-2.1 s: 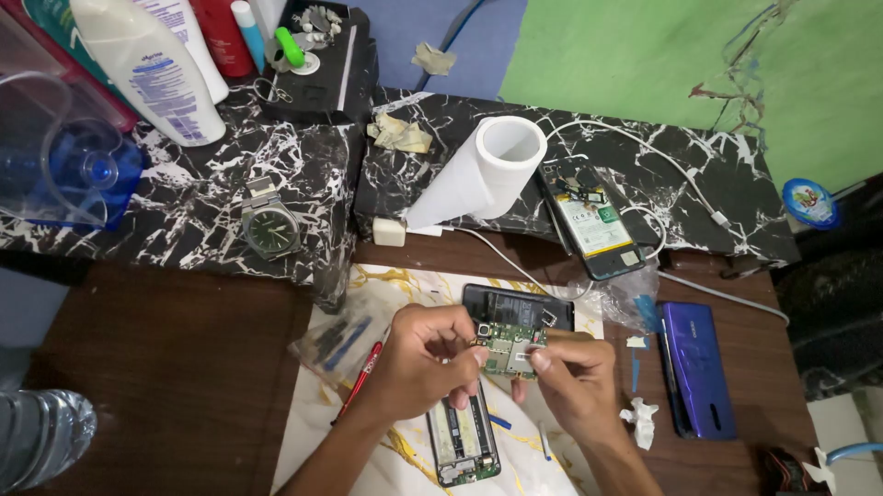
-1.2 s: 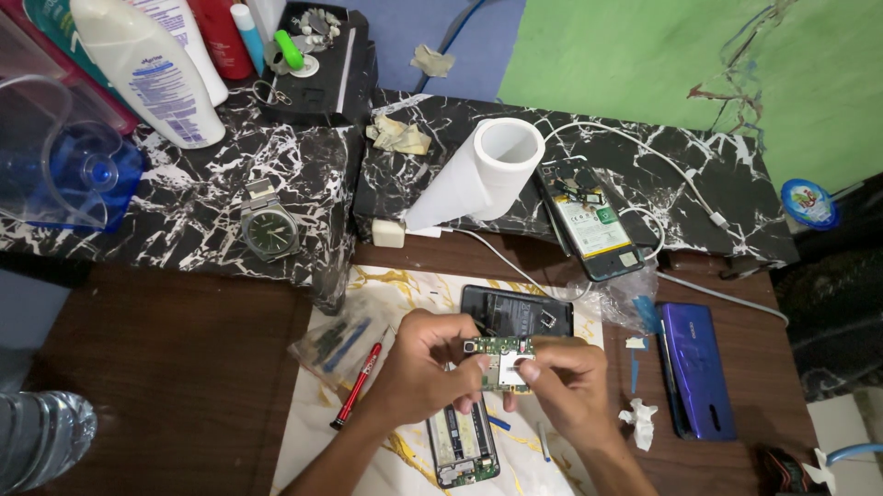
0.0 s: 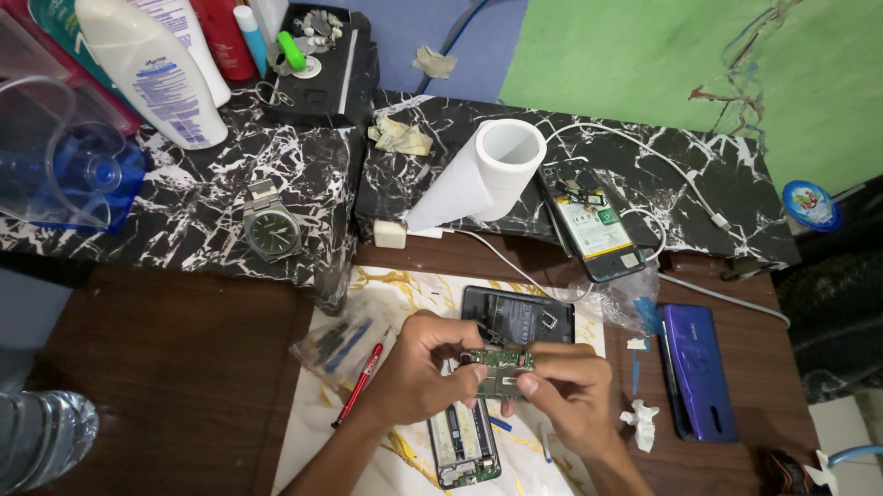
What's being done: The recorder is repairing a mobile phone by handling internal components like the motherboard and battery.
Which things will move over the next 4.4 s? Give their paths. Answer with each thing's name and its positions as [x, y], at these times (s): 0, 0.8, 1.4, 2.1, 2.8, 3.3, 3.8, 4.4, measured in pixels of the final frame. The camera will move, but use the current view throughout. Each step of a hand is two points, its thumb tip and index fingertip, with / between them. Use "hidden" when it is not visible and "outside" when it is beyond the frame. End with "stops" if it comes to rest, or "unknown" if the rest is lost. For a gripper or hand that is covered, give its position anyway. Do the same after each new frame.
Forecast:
green phone motherboard: [497, 373] [496, 372] [494, 370] [494, 358] [493, 359] [496, 355] [500, 349] [502, 317]
left hand: [484, 371]/[475, 382] [485, 371]/[474, 381] [481, 367]/[470, 378] [480, 356]/[472, 366] [478, 357]/[469, 370] [463, 342]/[460, 363] [473, 348]/[464, 360] [492, 323]/[484, 304]
right hand: [521, 380]/[512, 394] [521, 378]/[512, 394] [516, 387]/[507, 389] [514, 389]/[500, 380] [522, 385]/[504, 382] [525, 370]/[525, 385] [527, 365]/[529, 380] [517, 341]/[526, 334]

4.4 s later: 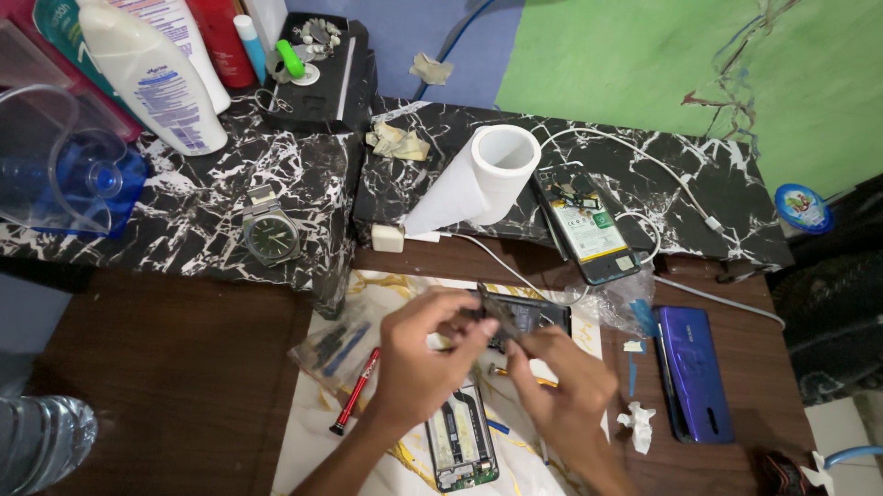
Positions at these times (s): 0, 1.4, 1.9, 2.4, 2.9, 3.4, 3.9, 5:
green phone motherboard: [498, 320] [506, 346] [506, 348] [465, 303] [471, 313] [537, 379] [545, 367] [492, 327]
crumpled white tissue: [637, 426] [637, 426] [637, 426] [637, 426] [637, 426] [637, 426] [649, 417] [513, 336]
left hand: [488, 325]/[480, 307] [482, 341]/[485, 340] [486, 345]/[487, 348] [447, 295]/[447, 307] [462, 310]/[456, 306] [521, 375]/[533, 354] [534, 367]/[546, 352] [488, 331]/[501, 330]
right hand: [513, 343]/[521, 337] [509, 357]/[513, 351] [519, 346]/[504, 354] [583, 297]/[575, 325] [640, 293]/[635, 282] [644, 423]/[648, 385] [652, 419]/[645, 401] [521, 339]/[521, 324]

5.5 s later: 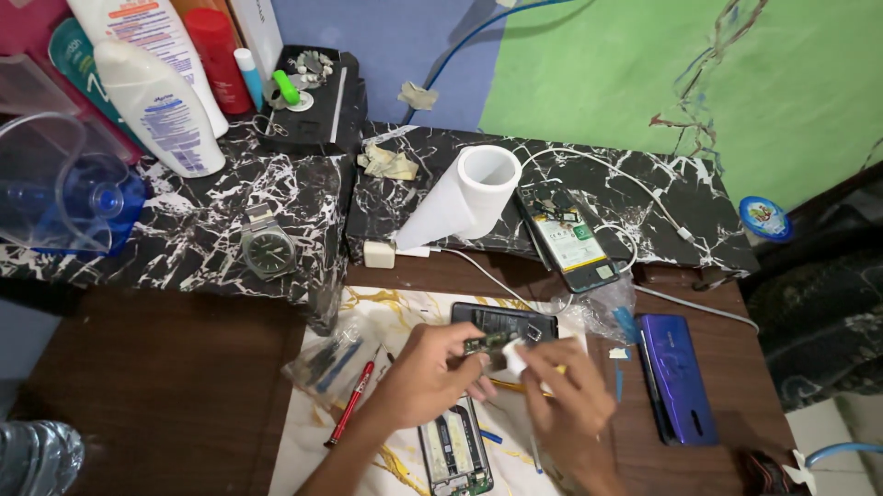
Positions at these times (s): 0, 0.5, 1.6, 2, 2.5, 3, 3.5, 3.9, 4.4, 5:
crumpled white tissue: [515, 357] [497, 364] [535, 345] [505, 370] [537, 353] [533, 357] [533, 364] [534, 368] stops
left hand: [488, 359]/[499, 355] [490, 367]/[500, 365] [477, 354]/[487, 351] [469, 345]/[483, 340] [475, 365]/[488, 355] [476, 372]/[491, 360] [482, 375]/[487, 360] [492, 376]/[489, 367] stops
right hand: [525, 364]/[523, 343] [505, 369]/[503, 352] [547, 353]/[543, 337] [516, 376]/[507, 359] [540, 348]/[538, 338] [520, 362]/[509, 354] [512, 367]/[509, 369] [507, 371]/[505, 372] [511, 373]/[510, 375] [512, 377]/[508, 371]

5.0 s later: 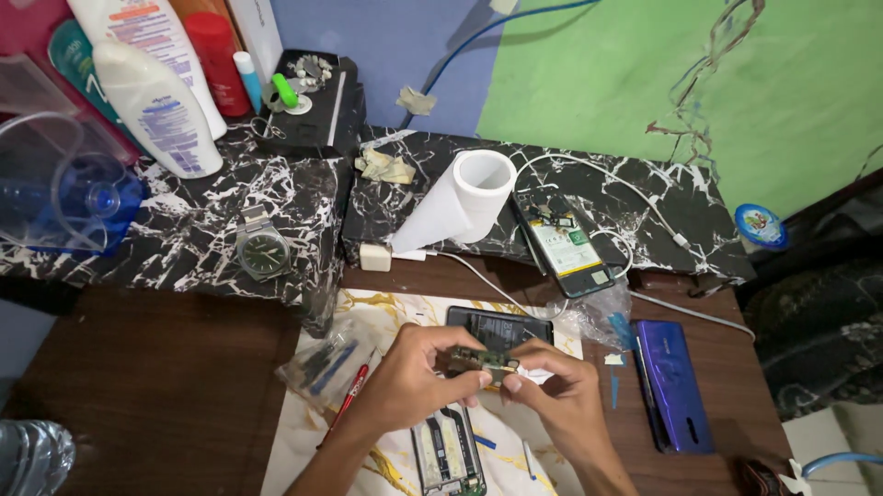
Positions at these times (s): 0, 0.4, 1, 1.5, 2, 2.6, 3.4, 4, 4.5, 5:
green phone motherboard: [483, 364] [489, 361] [497, 365] [495, 369] [505, 348] [512, 371] [505, 391] stops
opened phone frame with ribbon cables: [446, 445] [446, 445] [446, 445] [446, 445] [446, 445] [445, 428] [438, 438] [442, 434] [453, 428] [468, 394]
crumpled white tissue: [534, 373] [537, 366] [540, 362] [541, 366] [558, 356] [556, 353] [554, 351] [519, 350] [503, 374] [532, 353]
left hand: [486, 380]/[488, 371] [485, 379]/[493, 367] [476, 370]/[490, 376] [468, 364]/[484, 372] [462, 344]/[476, 343] [431, 418]/[427, 342] [439, 430]/[433, 347] [445, 428]/[432, 348] [460, 433]/[458, 359] [479, 381]/[486, 344]
right hand: [508, 381]/[504, 375] [515, 369]/[510, 369] [522, 364]/[512, 367] [524, 368]/[518, 376] [533, 352]/[526, 364] [533, 355]/[533, 366] [534, 353]/[539, 345] [518, 359]/[513, 345] [483, 387]/[487, 379] [516, 356]/[512, 365]

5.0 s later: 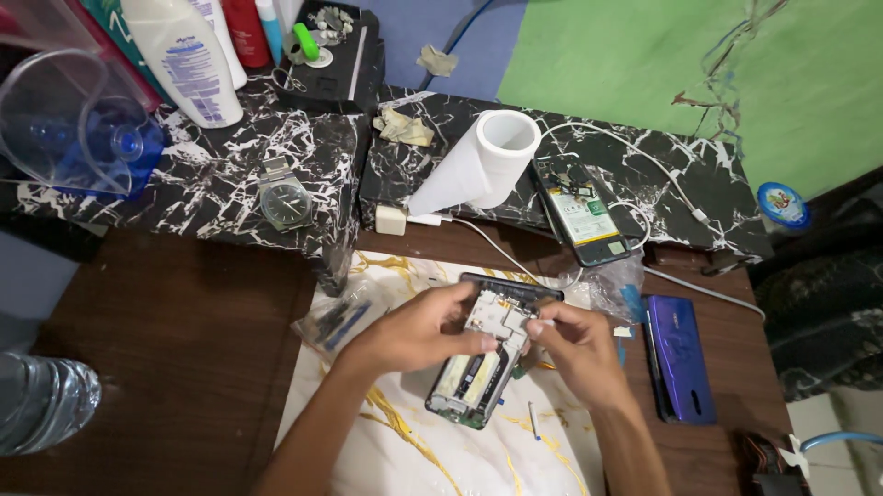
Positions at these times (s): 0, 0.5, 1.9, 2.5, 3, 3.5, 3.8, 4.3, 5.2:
opened phone frame with ribbon cables: [481, 358] [478, 376] [469, 385] [474, 396] [469, 392] [467, 393] [467, 389] stops
crumpled white tissue: [545, 324] [538, 327] [463, 338] [466, 360] [474, 356] [482, 351] [475, 364] [478, 361] [473, 353]
left hand: [493, 346]/[501, 312] [455, 335]/[480, 336] [463, 371]/[463, 359] [470, 384]/[469, 369] [466, 383]/[469, 370] [465, 382]/[470, 371] [465, 377]/[463, 371] stops
right hand: [529, 326]/[525, 335] [517, 328]/[510, 334] [479, 349]/[473, 336] [485, 363]/[473, 352] [497, 364]/[481, 349] [503, 355]/[490, 344] [499, 373]/[488, 363] [494, 373]/[482, 362] [487, 368]/[479, 356]

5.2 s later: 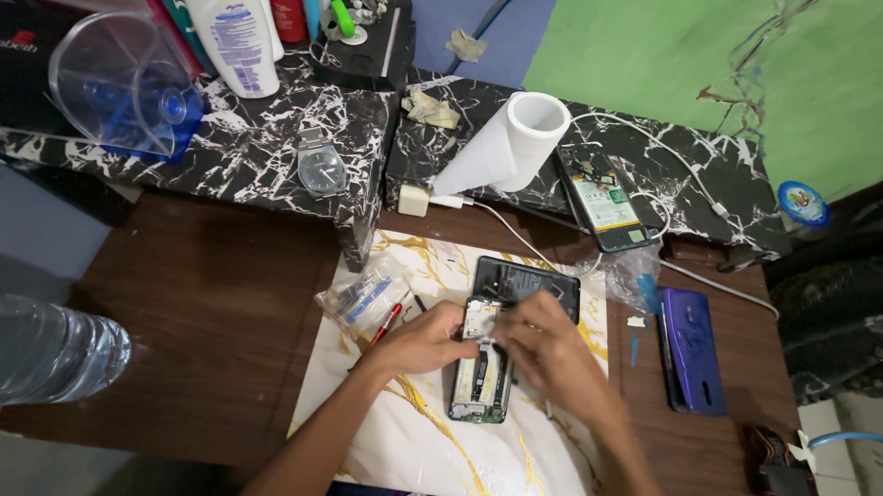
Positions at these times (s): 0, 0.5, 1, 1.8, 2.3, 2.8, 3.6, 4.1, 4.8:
crumpled white tissue: [488, 331] [489, 334] [475, 329] [476, 325] [480, 315] [504, 302] [499, 312] [514, 311] [494, 329]
right hand: [501, 346]/[494, 333] [503, 346]/[498, 337] [490, 343]/[485, 327] [491, 326]/[492, 315] [493, 324]/[492, 314] [523, 312]/[519, 305] [517, 320]/[514, 314] [527, 316]/[527, 312] [502, 341]/[502, 327]

